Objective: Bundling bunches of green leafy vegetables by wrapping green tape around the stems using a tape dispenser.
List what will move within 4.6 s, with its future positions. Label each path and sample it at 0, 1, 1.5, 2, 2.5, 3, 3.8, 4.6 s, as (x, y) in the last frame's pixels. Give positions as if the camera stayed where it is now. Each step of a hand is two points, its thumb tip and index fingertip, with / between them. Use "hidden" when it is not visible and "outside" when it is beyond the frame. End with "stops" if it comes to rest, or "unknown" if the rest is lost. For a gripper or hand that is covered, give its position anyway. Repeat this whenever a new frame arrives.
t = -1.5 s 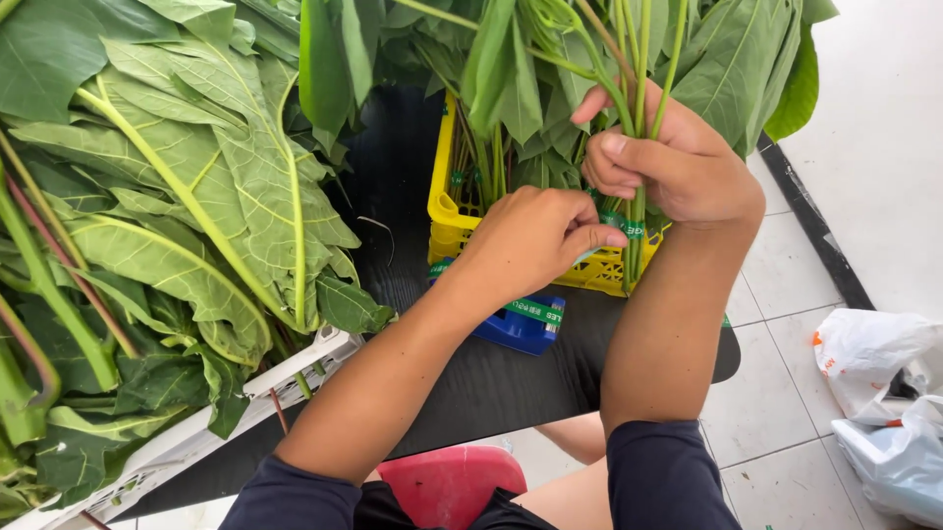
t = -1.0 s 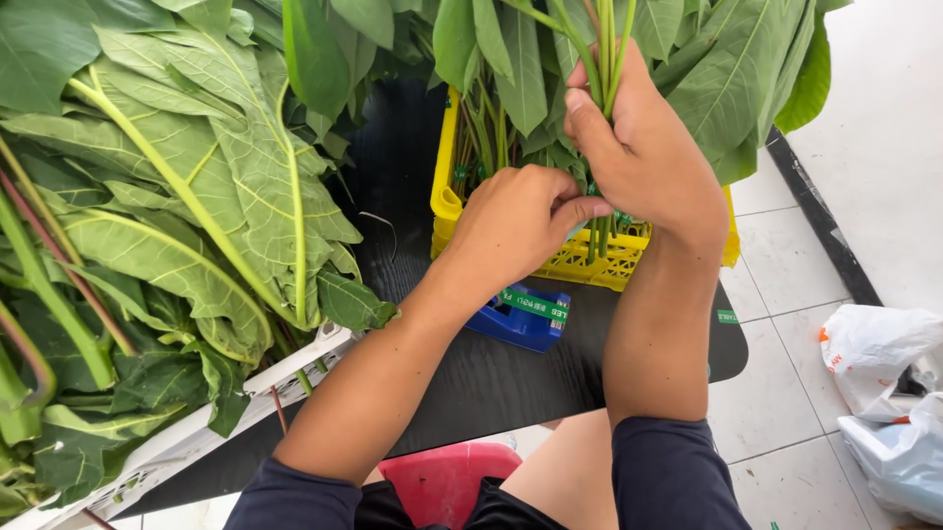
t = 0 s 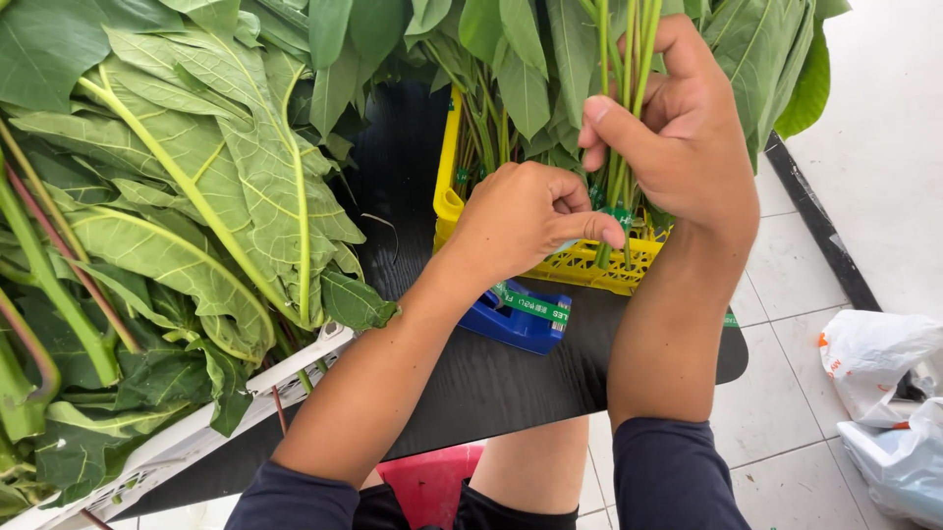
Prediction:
bunch of leafy green stems: (623, 110) (639, 87) (620, 86) (606, 88) (617, 76) (523, 66) (561, 52) hidden
strip of green printed tape: (617, 216) (610, 187) (601, 180) (598, 189) (587, 174) hidden hidden hidden
left hand: (631, 237)/(564, 240) (593, 201)/(577, 214) (596, 192)/(571, 212) (588, 194)/(578, 210) (572, 180)/(573, 193) (512, 164)/(489, 172) (527, 462)/(528, 402) outside
right hand: (588, 102)/(621, 72) (622, 104)/(657, 29) (584, 97)/(656, 48) (578, 101)/(627, 77) (601, 93)/(667, 26) (519, 83)/(510, 33) (466, 123)/(502, 167) outside

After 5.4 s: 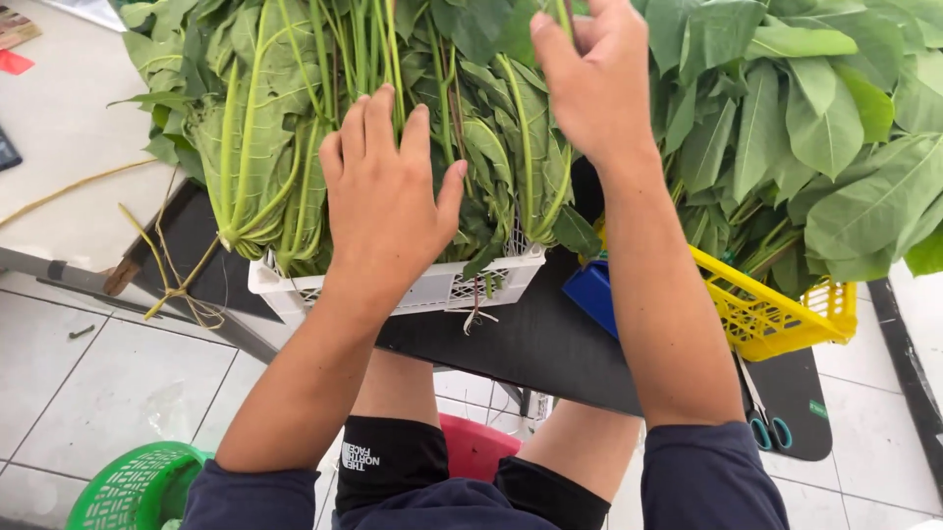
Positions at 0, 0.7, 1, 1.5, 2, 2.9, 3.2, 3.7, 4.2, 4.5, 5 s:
bunch of leafy green stems: (563, 18) (807, 10) (924, 20) (852, 44) (818, 47) (676, 21) (555, 17) (623, 4) (839, 83) (834, 169) (862, 188)
left hand: (456, 163)/(419, 112) (377, 145)/(384, 103) (382, 145)/(383, 79) (327, 96)/(306, 29) (328, 46)/(318, 60) outside/(342, 36) (346, 62)/(335, 86) outside (769, 29)/(730, 80) (831, 157)/(816, 131) (910, 209)/(884, 185)
right hand: (539, 22)/(562, 54) outside outside (822, 61)/(837, 33) (777, 79)/(793, 47) (613, 5)/outside (479, 73)/(525, 32) (545, 66)/outside (746, 117)/(841, 13) (777, 198)/(858, 125) (844, 292)/outside

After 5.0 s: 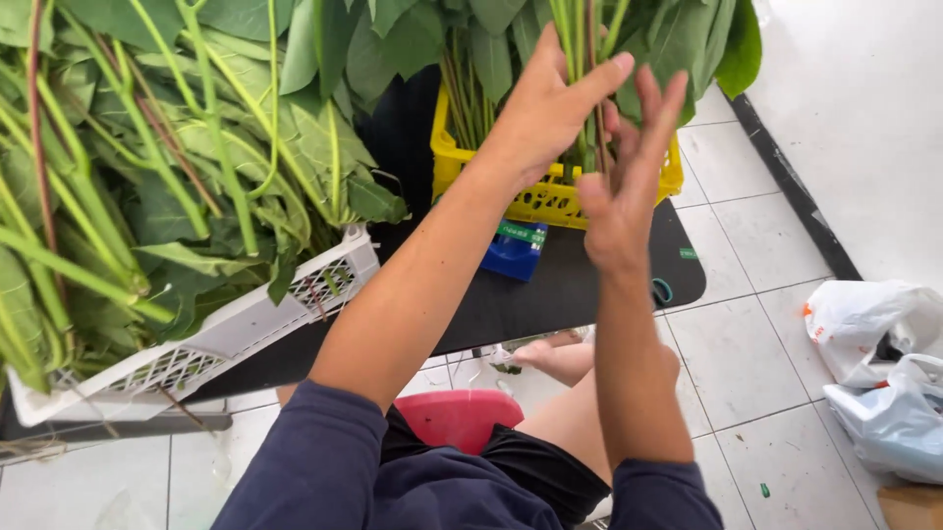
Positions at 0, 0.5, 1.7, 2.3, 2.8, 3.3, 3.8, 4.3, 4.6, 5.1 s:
bunch of leafy green stems: (586, 52) (592, 61) (547, 73) (544, 88) (543, 93) (546, 94) (544, 92) (562, 72) (579, 47) (619, 29)
strip of green printed tape: hidden (528, 223) (499, 203) (572, 238) (565, 243) (556, 241) (547, 250) (612, 202) (573, 102) (594, 60)
left hand: (625, 60)/(608, 40) (635, 72)/(618, 58) (546, 101)/(540, 106) (544, 110)/(533, 115) (546, 111)/(530, 116) (545, 111)/(531, 116) (544, 113)/(527, 119) (574, 100)/(539, 116) (545, 16)/(572, 95) (579, 44)/(592, 70)
right hand: (593, 171)/(673, 83) (631, 161)/(613, 110) (515, 213)/(535, 232) (592, 243)/(603, 265) (577, 251)/(602, 275) (555, 253)/(582, 278) (553, 259)/(581, 278) (623, 230)/(639, 236) (608, 115)/(637, 127) (609, 87)/(637, 98)

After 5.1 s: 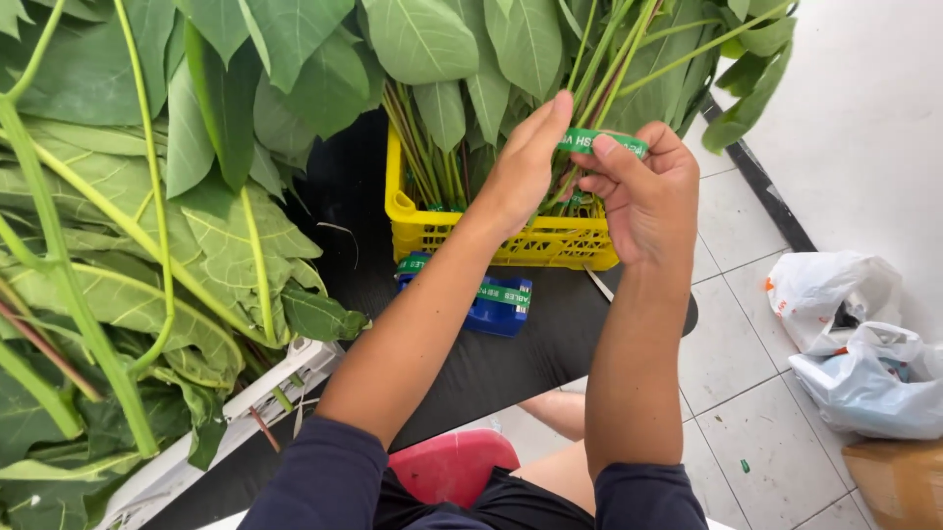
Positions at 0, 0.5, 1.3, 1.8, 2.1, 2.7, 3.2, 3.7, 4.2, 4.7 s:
bunch of leafy green stems: (607, 74) (612, 79) (622, 63) (613, 47) (589, 38) (616, 54) (650, 65) (684, 90) (705, 96) (694, 98)
strip of green printed tape: (592, 143) (602, 154) (589, 157) (564, 141) (549, 121) (569, 137) (602, 151) (653, 185) (674, 188) (656, 189)
left hand: (561, 99)/(574, 115) (571, 106)/(567, 154) (565, 114)/(589, 94) (549, 106)/(580, 89) (532, 98)/(569, 75) (563, 97)/(582, 111) (572, 169)/(591, 148) (586, 169)/(589, 179) (627, 184)/(631, 203) (615, 174)/(603, 187)
right hand: (599, 145)/(635, 158) (622, 155)/(644, 170) (612, 168)/(616, 174) (578, 160)/(583, 131) (579, 139)/(575, 128) (579, 48)/(577, 11) (628, 67)/(603, 16) (680, 93)/(625, 28) (716, 100)/(650, 20) (694, 111)/(632, 29)

